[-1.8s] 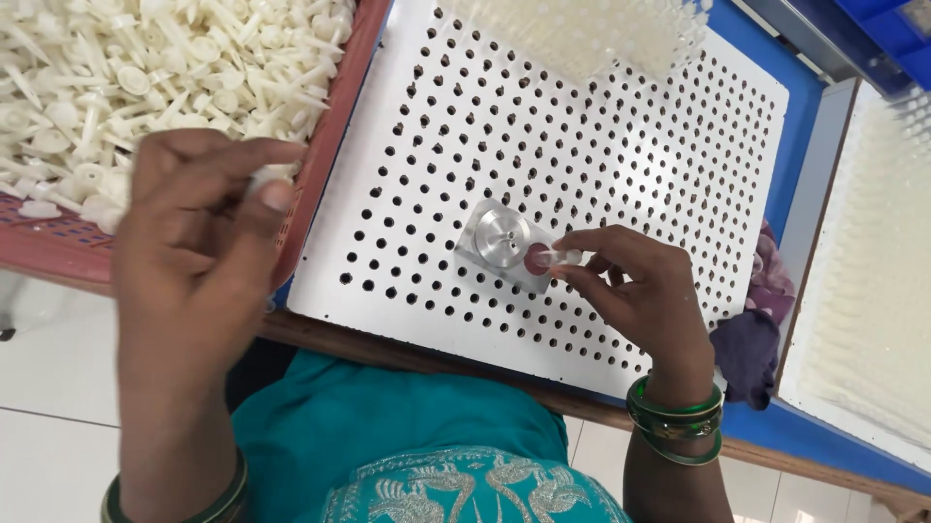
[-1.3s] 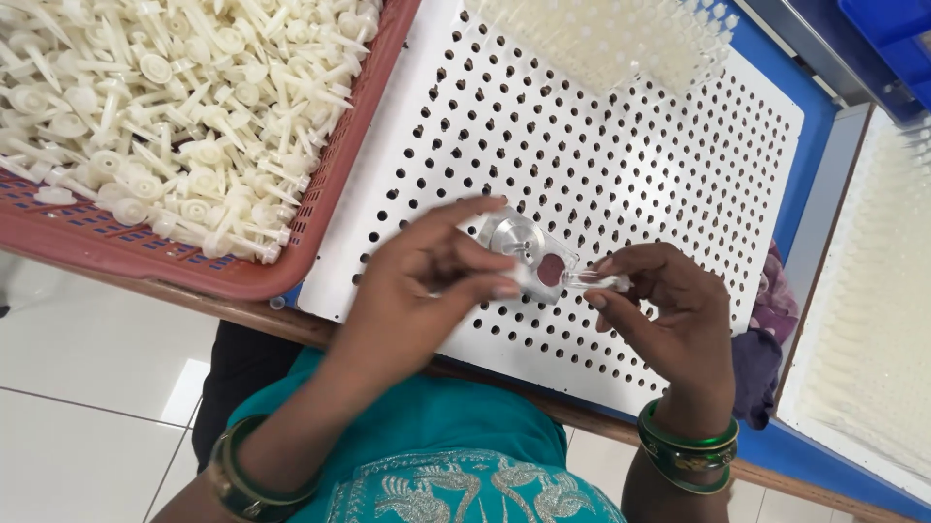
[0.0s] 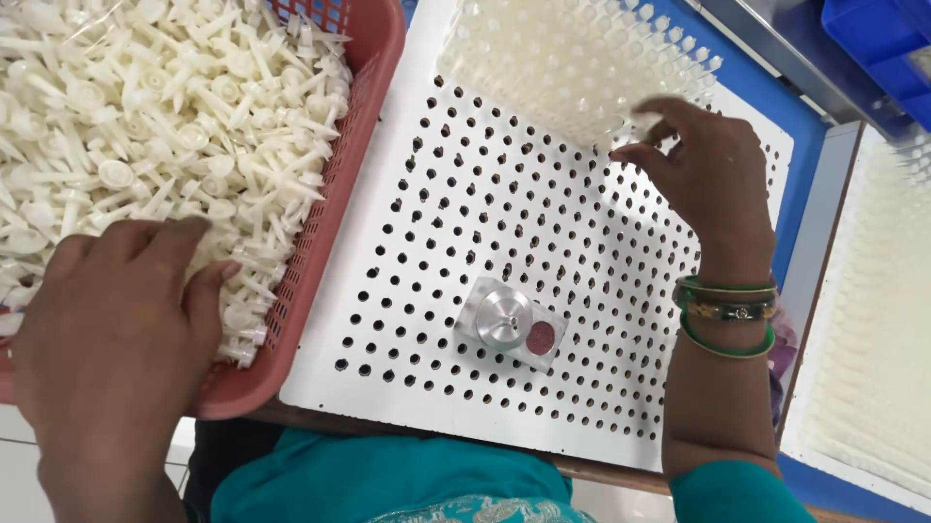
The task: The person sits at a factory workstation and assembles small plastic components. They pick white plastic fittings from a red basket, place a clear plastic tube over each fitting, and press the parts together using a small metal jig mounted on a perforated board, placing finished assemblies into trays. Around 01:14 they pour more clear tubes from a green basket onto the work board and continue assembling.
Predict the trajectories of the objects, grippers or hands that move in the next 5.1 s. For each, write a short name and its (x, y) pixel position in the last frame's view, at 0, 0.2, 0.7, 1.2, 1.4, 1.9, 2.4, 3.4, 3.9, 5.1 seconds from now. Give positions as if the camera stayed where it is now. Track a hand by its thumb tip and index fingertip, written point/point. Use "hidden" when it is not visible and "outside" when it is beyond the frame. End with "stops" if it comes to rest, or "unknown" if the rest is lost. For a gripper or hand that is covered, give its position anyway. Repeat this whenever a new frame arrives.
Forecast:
white plastic fitting: hidden hidden hidden (193, 253) (309, 260) (516, 330) (521, 325) (669, 97) hidden hidden
clear plastic tube: hidden hidden (706, 304) (553, 301) (553, 304) (545, 314) (532, 320) (679, 94) hidden hidden
white plastic fitting: hidden hidden hidden hidden hidden hidden hidden hidden (238, 224) (416, 305)
left hand: (207, 266)/(182, 224) (187, 276)/(177, 247) (165, 225)/(176, 226) (233, 241)/(220, 215) (319, 270)/(319, 232) (493, 340)/(490, 270) (500, 350)/(508, 284) (232, 262)/(225, 248) (250, 235)/(231, 225) (407, 316)/(381, 218)
right hand: (617, 151)/(644, 114) (665, 183)/(697, 163) (705, 314)/(724, 292) (554, 313)/(556, 290) (546, 317)/(551, 294) (567, 321)/(554, 300) (559, 314)/(529, 312) (657, 102)/(670, 85) (694, 147)/(725, 118) (524, 307)/(536, 280)

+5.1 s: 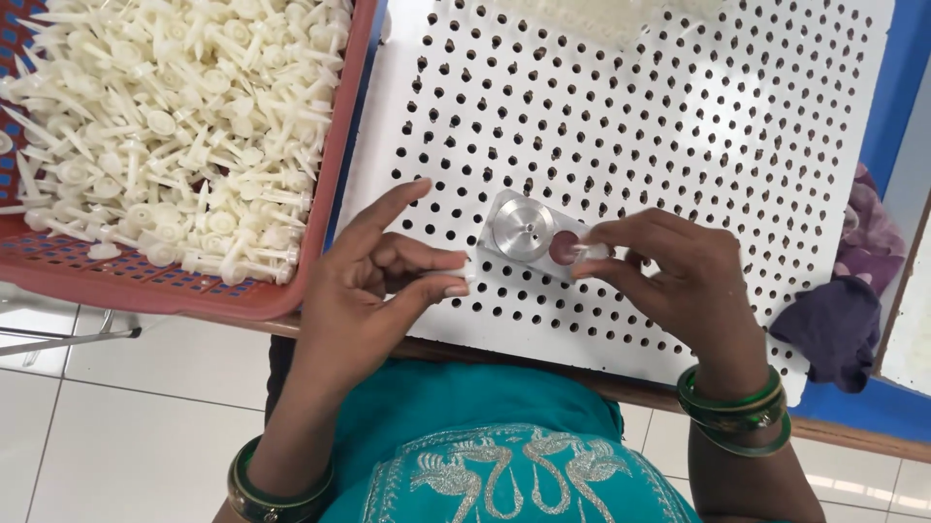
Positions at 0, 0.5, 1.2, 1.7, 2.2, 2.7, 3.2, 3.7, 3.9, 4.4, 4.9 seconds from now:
pile of clear tubes: hidden hidden hidden hidden outside outside outside outside outside (923, 15) outside
white plastic fitting: (460, 272) (555, 271) (560, 268) (728, 53) hidden hidden hidden hidden hidden hidden hidden
clear plastic tube: (588, 251) (586, 264) (571, 265) (750, 46) hidden hidden hidden hidden hidden hidden hidden
left hand: (451, 283)/(422, 188) (530, 282)/(510, 198) (528, 294)/(549, 237) (309, 223)/(218, 160) outside outside unknown
right hand: (580, 272)/(593, 242) (606, 270)/(601, 248) (591, 267)/(566, 253) (758, 49)/(780, 27) (678, 99)/(703, 71) (639, 136)/(650, 122) (726, 107)/(719, 90) outside outside outside outside

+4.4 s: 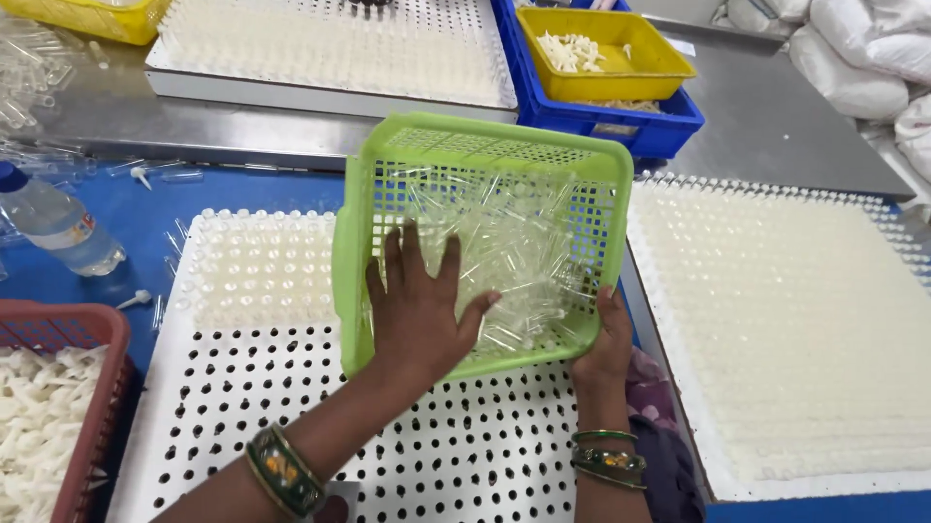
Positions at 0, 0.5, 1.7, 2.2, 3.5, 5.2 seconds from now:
green plastic basket: (484, 244) (530, 242) (532, 242) (533, 232) (537, 227) hidden
pile of clear tubes: (502, 269) (537, 281) (511, 368) (515, 374) (498, 393) (481, 397)
left hand: (491, 290)/(446, 231) (531, 360)/(506, 308) (498, 311)/(477, 264) (510, 358)/(503, 301) (493, 360)/(482, 317) unknown
right hand: (609, 288)/(592, 271) (648, 296)/(631, 278) (645, 295)/(633, 285) (650, 294)/(632, 282) (647, 297)/(630, 286) (559, 296)/(547, 293)

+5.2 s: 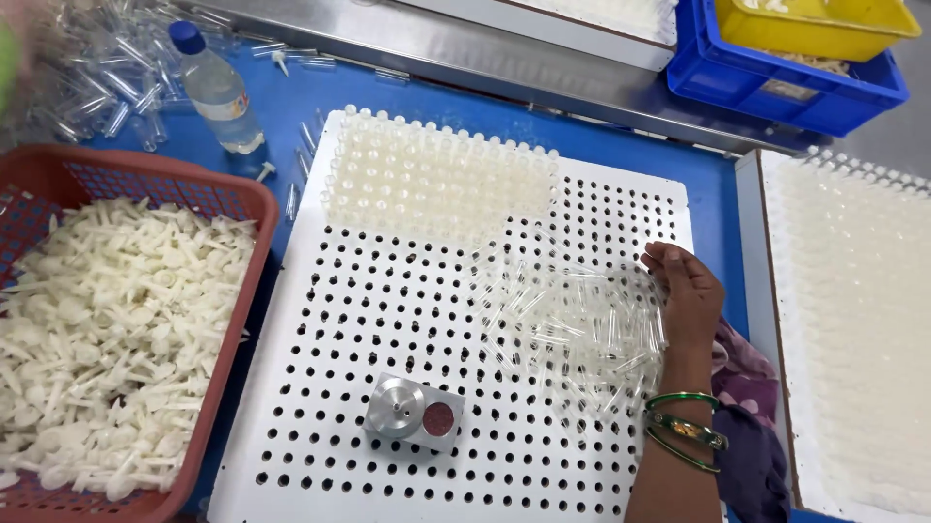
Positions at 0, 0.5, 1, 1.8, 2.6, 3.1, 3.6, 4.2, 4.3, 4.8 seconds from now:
pile of clear tubes: (575, 328) (575, 328) (575, 328) (590, 329) (638, 317) (652, 293) (410, 346) stops
right hand: (674, 250)/(658, 245) (677, 252)/(661, 248) (677, 249)/(662, 244) (667, 225)/(629, 223) (630, 235)/(610, 223) (681, 219)/(638, 211) (640, 255)/(651, 244) (546, 232)/(550, 209) (547, 238)/(553, 214) (466, 440)/(455, 411)

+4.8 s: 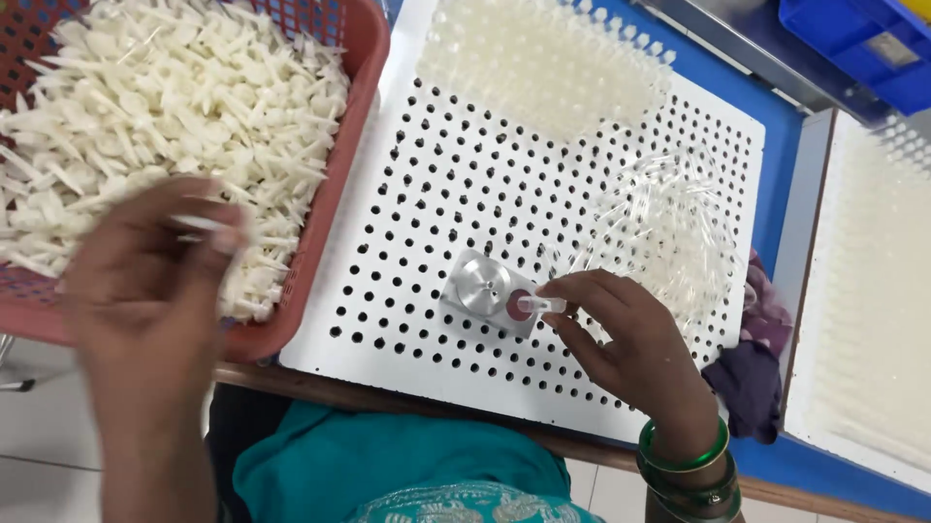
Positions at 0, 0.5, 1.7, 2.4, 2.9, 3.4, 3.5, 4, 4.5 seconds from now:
white plastic fitting: (204, 225) (445, 304) (550, 310) (674, 103) hidden hidden hidden hidden hidden
clear plastic tube: (543, 305) (554, 306) (558, 306) (686, 99) hidden hidden hidden hidden hidden
clear plastic tube: hidden hidden hidden hidden hidden (572, 307) (571, 316) (494, 397) (511, 393)
left hand: (234, 236)/(185, 178) (437, 316)/(424, 258) (508, 334)/(527, 294) (225, 246)/(218, 219) (156, 214)/(104, 195) (90, 83)/(62, 16) (90, 76)/(61, 10) (100, 248)/(106, 186) (178, 181)/(138, 123)
right hand: (549, 322)/(544, 293) (548, 325)/(564, 295) (569, 296)/(543, 307) (661, 114)/(681, 98) (662, 172)/(680, 159) (588, 320)/(590, 293) (587, 333)/(588, 307) (502, 404)/(497, 383) (520, 396)/(513, 375)

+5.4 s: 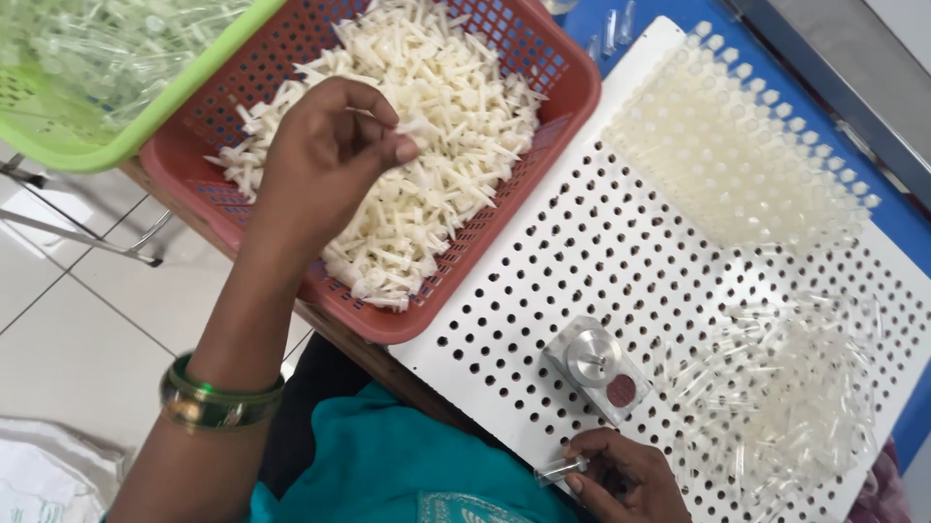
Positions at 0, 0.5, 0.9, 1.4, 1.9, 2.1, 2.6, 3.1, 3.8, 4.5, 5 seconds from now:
white plastic fitting: (409, 129) (462, 278) (413, 269) (326, 179) (363, 204) (394, 230) (465, 288) (626, 389) (657, 400) (777, 275) hidden
clear plastic tube: (561, 469) (567, 466) (561, 464) (570, 472) (614, 476) (683, 411) (679, 403) (695, 423) (671, 400) (798, 273) hidden
left hand: (411, 151)/(392, 128) (427, 246)/(413, 197) (396, 226)/(394, 197) (335, 195)/(336, 180) (375, 207)/(387, 211) (373, 210)/(381, 224) (448, 291)/(457, 270) (613, 392)/(621, 380) (626, 412)/(648, 398) (378, 265)/(381, 244) (388, 244)/(389, 235)
right hand: (575, 480)/(574, 456) (578, 477)/(578, 453) (574, 475)/(573, 451) (584, 483)/(584, 458) (628, 486)/(626, 461) (692, 426)/(697, 400) (676, 415)/(691, 399) (703, 434)/(715, 414) (703, 412)/(686, 392) (816, 279)/(830, 268) (790, 318)/(795, 304)

